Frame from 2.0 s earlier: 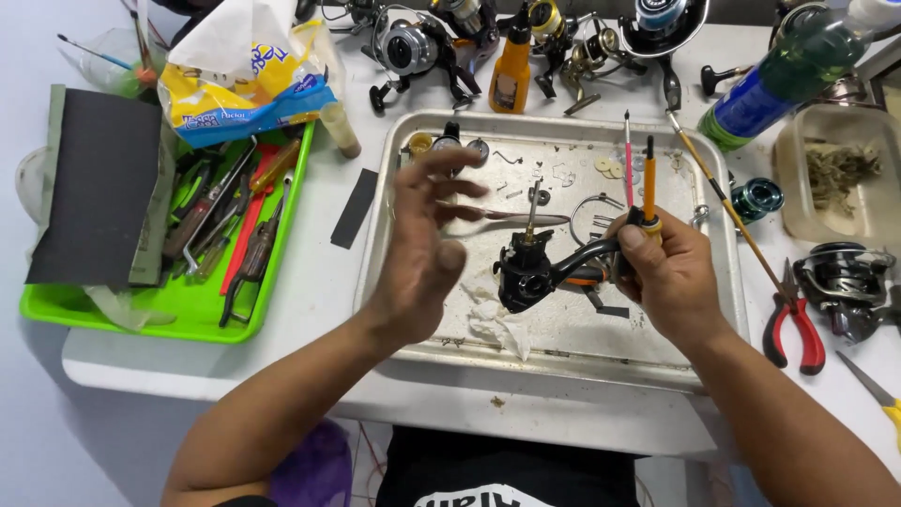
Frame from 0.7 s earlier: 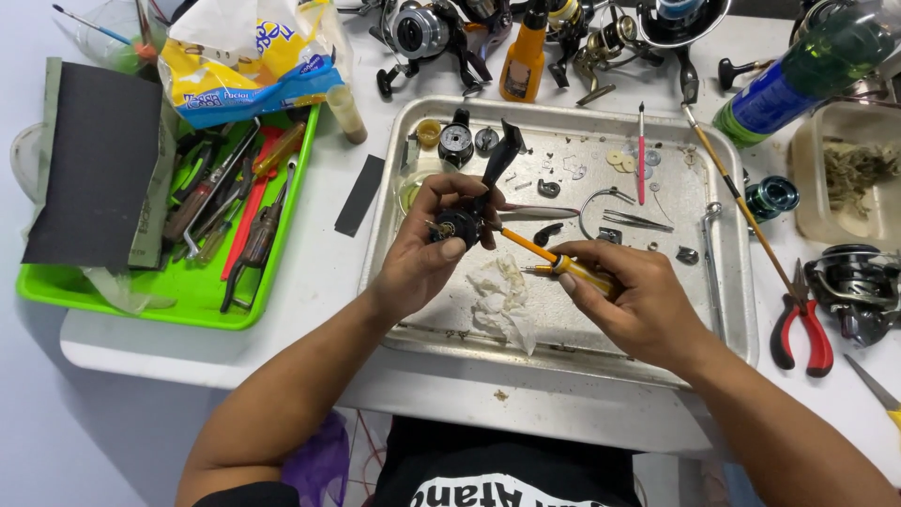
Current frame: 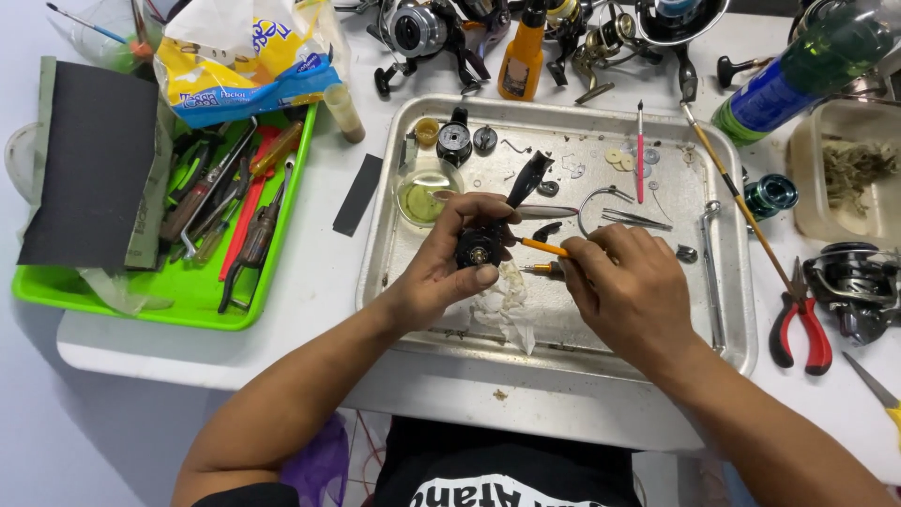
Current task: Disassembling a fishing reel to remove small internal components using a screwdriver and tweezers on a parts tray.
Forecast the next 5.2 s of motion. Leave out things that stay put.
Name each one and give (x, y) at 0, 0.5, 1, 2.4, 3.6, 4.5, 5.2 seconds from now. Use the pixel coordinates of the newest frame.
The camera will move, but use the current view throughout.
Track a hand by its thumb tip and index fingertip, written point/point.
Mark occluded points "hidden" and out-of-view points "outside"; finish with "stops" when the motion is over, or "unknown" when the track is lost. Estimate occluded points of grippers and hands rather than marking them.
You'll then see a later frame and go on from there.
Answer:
black fishing reel body: (481, 246) (468, 232) (466, 245) (429, 199) (453, 228) (442, 217) (409, 193)
yellow-handled screwdriver with orange shaft: (574, 255) (592, 259) (579, 267) (590, 272) (558, 297) (566, 290) (588, 269)
left hand: (494, 277)/(506, 210) (482, 240)/(495, 206) (507, 254)/(502, 239) (421, 168)/(445, 165) (466, 226)/(490, 220) (469, 212)/(478, 209) (448, 200)/(448, 189)
right hand: (563, 257)/(567, 246) (576, 256)/(572, 248) (571, 260)/(568, 256) (568, 279)/(555, 246) (546, 298)/(524, 273) (562, 292)/(538, 265) (577, 277)/(555, 250)

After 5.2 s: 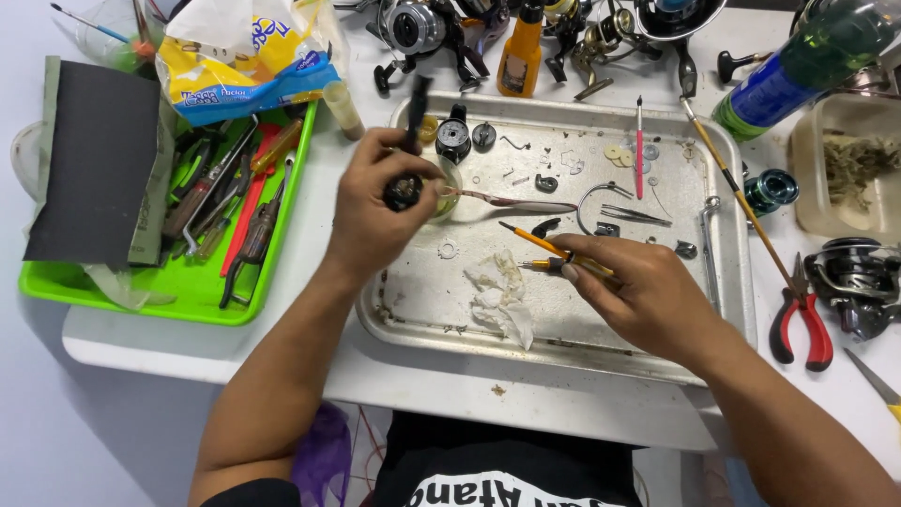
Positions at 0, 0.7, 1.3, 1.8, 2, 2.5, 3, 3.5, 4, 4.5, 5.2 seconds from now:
black fishing reel body: (404, 189) (388, 178) (451, 207) (424, 186) (422, 186) (438, 194) (436, 187) (438, 190) (436, 191) (439, 196) (480, 225)
yellow-handled screwdriver with orange shaft: (569, 256) (596, 281) (600, 305) (601, 297) stops
flat gray utility blade: (598, 253) (598, 253) (598, 253) (598, 253) (598, 253) (598, 253) (598, 253) (628, 275) (626, 261) (637, 254) (581, 263)
left hand: (443, 196)/(443, 185) (404, 153)/(413, 149) (410, 174)/(475, 175) (412, 185)/(435, 157) (404, 182)/(429, 156) (414, 182)/(445, 164) (410, 181)/(445, 160) (410, 182)/(445, 161) (409, 183)/(444, 162) (416, 187)/(446, 166) (453, 206)/(498, 198)
right hand: (571, 273)/(550, 246) (591, 293)/(583, 270) (600, 322)/(604, 304) (615, 249)/(631, 254) (619, 238)/(618, 216) (574, 278)/(572, 257) (642, 255)/(648, 258) (621, 274)/(639, 274) (636, 267)/(659, 263) (649, 264)/(668, 264) (591, 271)/(592, 266)

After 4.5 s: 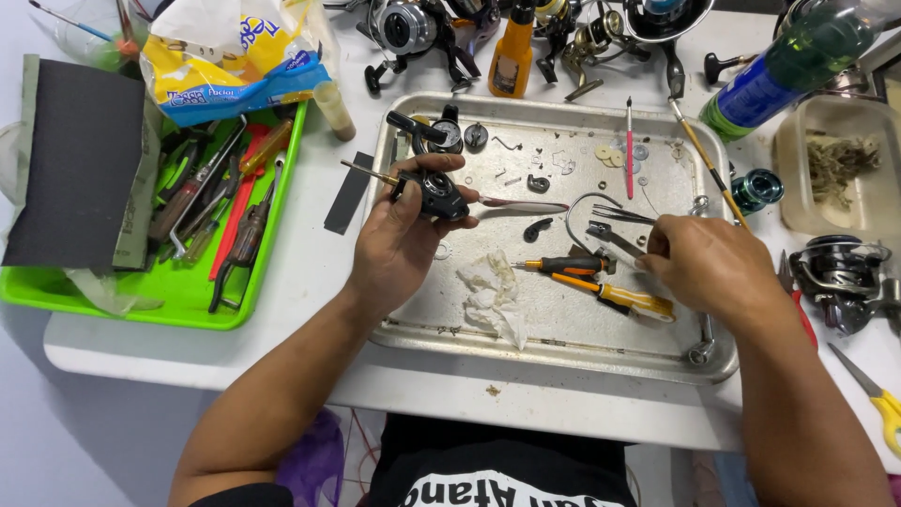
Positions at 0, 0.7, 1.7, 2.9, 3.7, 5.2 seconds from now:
black fishing reel body: (436, 196) (478, 224) (478, 225) (508, 238) stops
flat gray utility blade: (635, 252) (576, 261) (566, 271) (557, 269) (570, 281) (566, 282)
left hand: (413, 186)/(444, 165) (451, 206)/(496, 197) (450, 209)/(491, 198) (505, 254)/(504, 210) (512, 271)/(499, 211) (507, 274)/(497, 202)
right hand: (643, 262)/(662, 262) (588, 270)/(589, 264) (603, 269)/(604, 257) (568, 279)/(554, 281) (564, 280)/(552, 280) (561, 281)/(548, 281)

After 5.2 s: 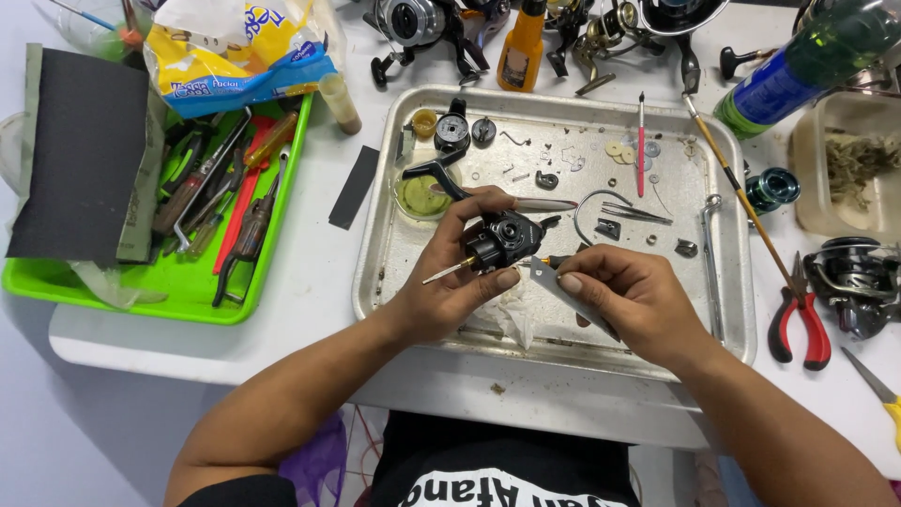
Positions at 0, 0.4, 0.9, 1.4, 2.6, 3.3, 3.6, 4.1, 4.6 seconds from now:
black fishing reel body: (507, 239) (505, 230) (506, 240) (512, 241) (512, 241) (502, 242) (476, 258) (490, 254) (504, 236)
flat gray utility blade: (576, 299) (577, 297) (577, 304) (576, 307) (573, 307) (564, 327) (569, 332) (565, 331) (581, 321)
left hand: (511, 274)/(502, 200) (503, 255)/(503, 184) (494, 259)/(518, 185) (503, 263)/(522, 186) (508, 275)/(508, 184) (493, 273)/(488, 169) (438, 224)/(496, 189) (447, 202)/(505, 197) (476, 233)/(517, 204)
right hand: (566, 281)/(553, 280) (566, 276)/(556, 274) (569, 285)/(558, 284) (566, 291)/(556, 291) (561, 289)/(553, 288) (558, 302)/(548, 298) (561, 320)/(551, 321) (558, 321)/(548, 322) (566, 302)/(553, 302)

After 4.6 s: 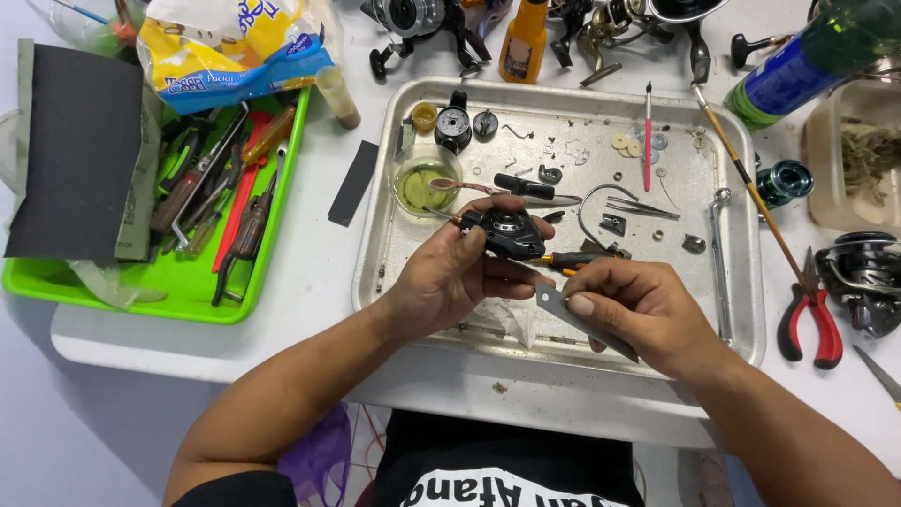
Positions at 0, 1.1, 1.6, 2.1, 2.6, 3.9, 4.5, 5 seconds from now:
black fishing reel body: (507, 235) (512, 241) (507, 245) (506, 246) (505, 242) (503, 250) (492, 244) (511, 269)
flat gray utility blade: (586, 323) (591, 311) (584, 313) (582, 313) (587, 306) (574, 316) (562, 326) (607, 296)
left hand: (478, 233)/(520, 203) (483, 239)/(521, 210) (494, 251)/(517, 211) (494, 261)/(516, 215) (505, 273)/(513, 209) (512, 284)/(511, 223) (496, 278)/(494, 208) (504, 296)/(508, 240)
right hand: (570, 303)/(557, 303) (579, 291)/(564, 290) (575, 295)/(562, 295) (574, 297)/(559, 295) (575, 283)/(561, 289) (557, 296)/(544, 302) (553, 308)/(543, 312) (605, 288)/(596, 290)

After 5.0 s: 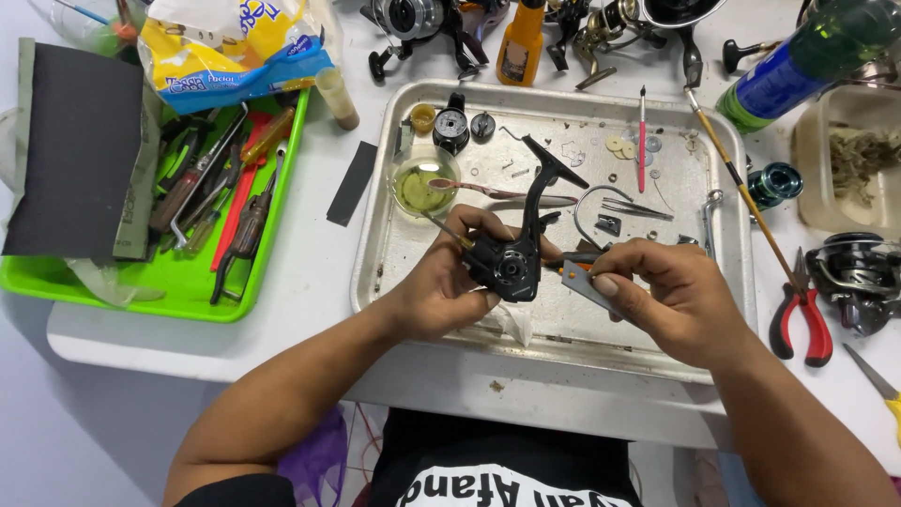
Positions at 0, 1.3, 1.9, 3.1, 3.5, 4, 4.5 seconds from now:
black fishing reel body: (508, 266) (504, 271) (509, 272) (493, 239) (492, 241) (501, 253) (516, 273)
flat gray utility blade: (602, 293) (581, 322) (582, 311) (707, 195) (674, 264) (671, 272) (673, 275)
left hand: (502, 293)/(505, 237) (476, 286)/(514, 234) (485, 291)/(516, 240) (476, 269)/(486, 207) (478, 270)/(487, 211) (490, 280)/(498, 227) (506, 301)/(520, 243)
right hand: (600, 285)/(591, 287) (568, 310)/(559, 314) (570, 303)/(557, 298) (715, 171)/(719, 185) (669, 245)/(666, 252) (660, 261)/(668, 258) (524, 319)/(536, 246)

